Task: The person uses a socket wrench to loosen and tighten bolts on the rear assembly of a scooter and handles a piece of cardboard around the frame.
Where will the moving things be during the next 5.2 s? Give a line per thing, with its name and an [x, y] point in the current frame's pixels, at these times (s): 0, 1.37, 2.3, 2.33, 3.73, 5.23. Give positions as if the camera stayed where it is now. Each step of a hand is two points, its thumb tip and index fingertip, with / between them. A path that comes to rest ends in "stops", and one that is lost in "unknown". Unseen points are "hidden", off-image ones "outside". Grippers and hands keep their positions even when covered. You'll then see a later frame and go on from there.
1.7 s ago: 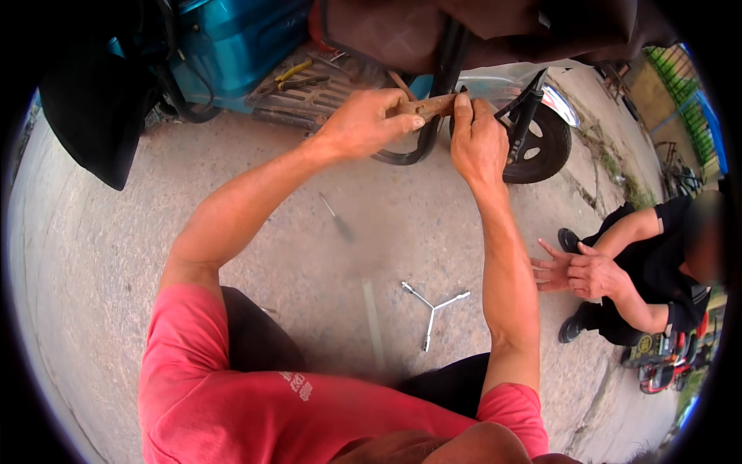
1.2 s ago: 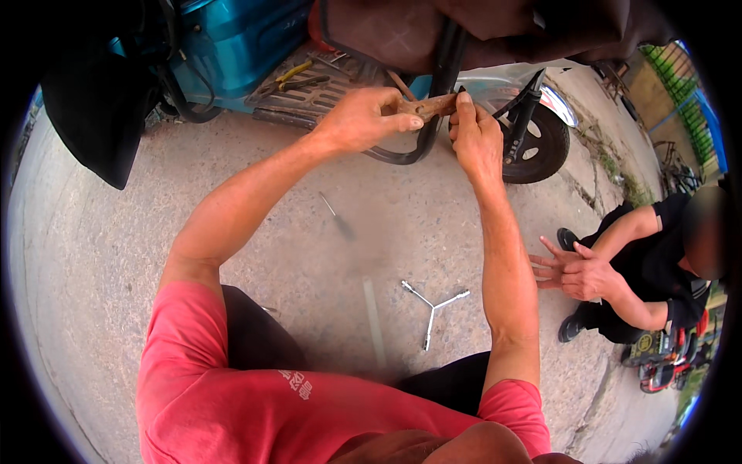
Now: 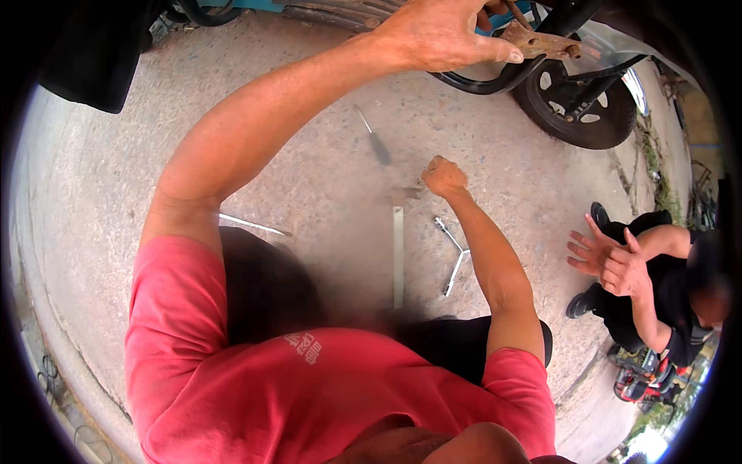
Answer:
small rusty nut: hidden [519, 83] [533, 54] [533, 54] [532, 48] [539, 42]
left hand: [519, 52]/outside [509, 69]/[509, 1] [510, 65]/outside [510, 65]/outside [503, 60]/outside outside
right hand: [426, 170]/[435, 169] [518, 89]/[520, 75] [527, 62]/[547, 58] [527, 63]/[546, 58] [530, 45]/[534, 60] [579, 51]/[533, 22]

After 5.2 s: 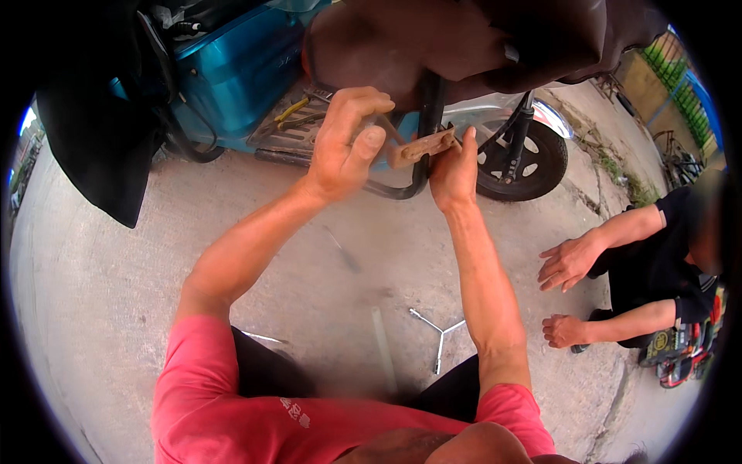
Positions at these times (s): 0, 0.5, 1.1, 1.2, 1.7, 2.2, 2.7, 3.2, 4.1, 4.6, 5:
left hand: [377, 130]/[384, 102] [406, 115]/[407, 88] [421, 106]/[409, 79] [420, 104]/[409, 80] [369, 117]/[362, 114] [391, 48]/[390, 55] [370, 50]/[387, 58] [374, 48]/[393, 75] [394, 55]/[392, 84] stops
right hand: [469, 127]/[430, 121] [462, 134]/[423, 118] [461, 133]/[427, 115] [459, 132]/[426, 115] [452, 131]/[424, 118] [462, 133]/[436, 118] [448, 116]/[432, 113] [458, 119]/[431, 121] [460, 137]/[467, 136] [458, 127]/[459, 143] [427, 155]/[449, 153]

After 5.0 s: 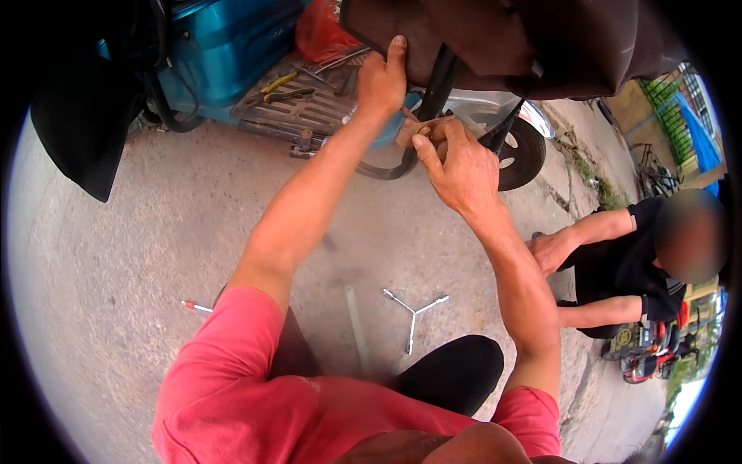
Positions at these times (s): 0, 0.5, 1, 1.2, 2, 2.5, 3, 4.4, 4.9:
Y-shaped chrome socket wrench: [414, 312] [414, 312] [414, 312] [416, 310] [491, 237] [503, 203] [510, 190] [501, 195] [495, 196]
rusty metal clamp bracket: [419, 129] [425, 125] [434, 126] [427, 121] [425, 127] stops
left hand: [403, 40]/[393, 62] [405, 36]/[397, 55] [404, 28]/[394, 42] [399, 28]/[390, 45] [400, 32]/[397, 50] [404, 38]/[393, 63] [405, 40]/[391, 69] [407, 39]/[397, 63] [408, 41]/[400, 63]
right hand: [424, 138]/[444, 139] [423, 134]/[421, 144] [405, 307]/[414, 303] [411, 313]/[414, 309] [482, 221]/[469, 226] [493, 186]/[492, 167] [498, 170]/[486, 159] [522, 179]/[489, 169] [502, 235]/[507, 208]

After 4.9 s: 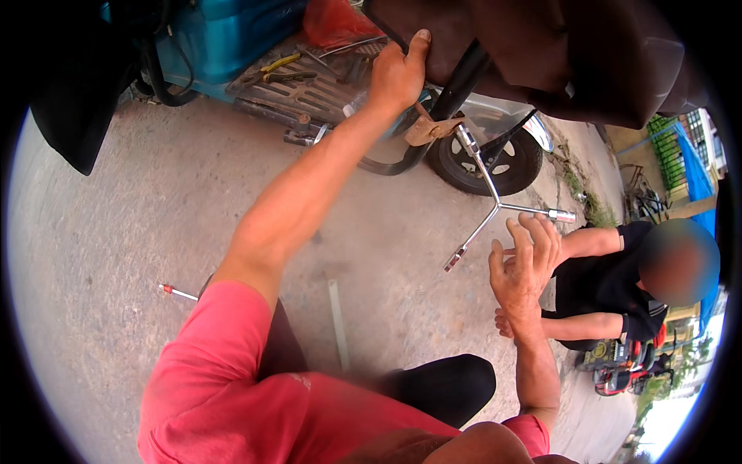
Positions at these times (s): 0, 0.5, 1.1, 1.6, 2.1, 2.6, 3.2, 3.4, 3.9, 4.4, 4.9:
Y-shaped chrome socket wrench: [499, 205] [496, 205] [499, 204] [502, 203] [496, 203] [496, 201] [502, 201] [503, 200] [488, 203] [500, 222] [514, 212]
right hand: [499, 244]/[508, 218] [527, 184]/[482, 173] [518, 199]/[490, 210] [502, 219]/[511, 211] [510, 200]/[484, 216] [492, 229]/[514, 205] [516, 202]/[489, 220] [504, 226]/[514, 214] [514, 195]/[475, 203] [505, 211]/[487, 208] [510, 207]/[504, 188]

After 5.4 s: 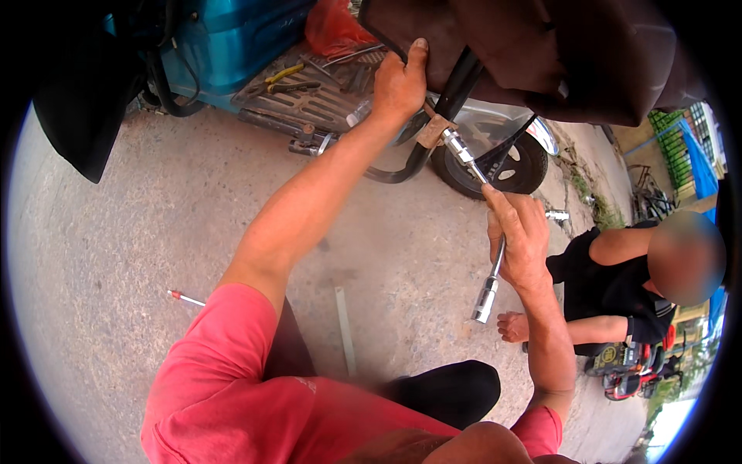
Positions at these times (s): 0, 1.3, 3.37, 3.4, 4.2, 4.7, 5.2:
right hand: [496, 215]/[492, 187] [514, 216]/[473, 222] [478, 233]/[503, 193] [492, 229]/[502, 192] [515, 207]/[484, 224] [470, 269]/[480, 254] [502, 226]/[486, 195]

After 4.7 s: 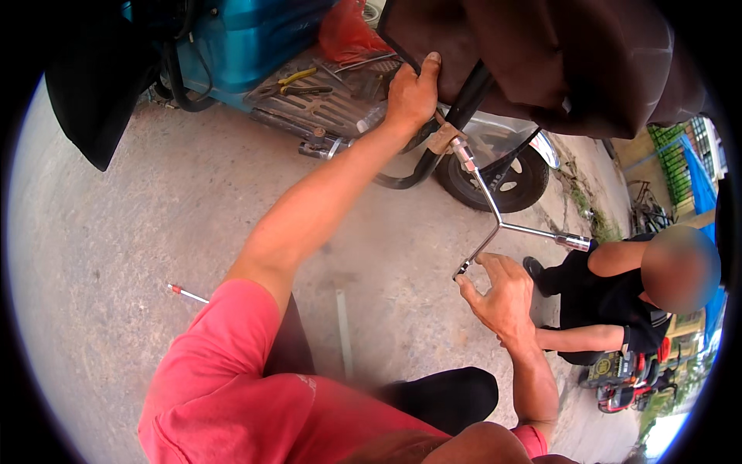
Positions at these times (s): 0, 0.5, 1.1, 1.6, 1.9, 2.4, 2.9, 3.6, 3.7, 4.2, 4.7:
Y-shaped chrome socket wrench: [501, 224] [504, 224] [497, 228] [494, 229] [496, 228] [500, 245] [504, 222] [503, 220] [495, 231] [503, 247] [508, 221]
right hand: [470, 273]/[480, 258] [501, 232]/[488, 202] [529, 207]/[479, 191] [497, 204]/[465, 197] [497, 209]/[469, 201] [502, 227]/[478, 221] [494, 220]/[496, 198] [499, 201]/[481, 194] [501, 202]/[467, 197] [499, 225]/[481, 216] [499, 209]/[498, 180]

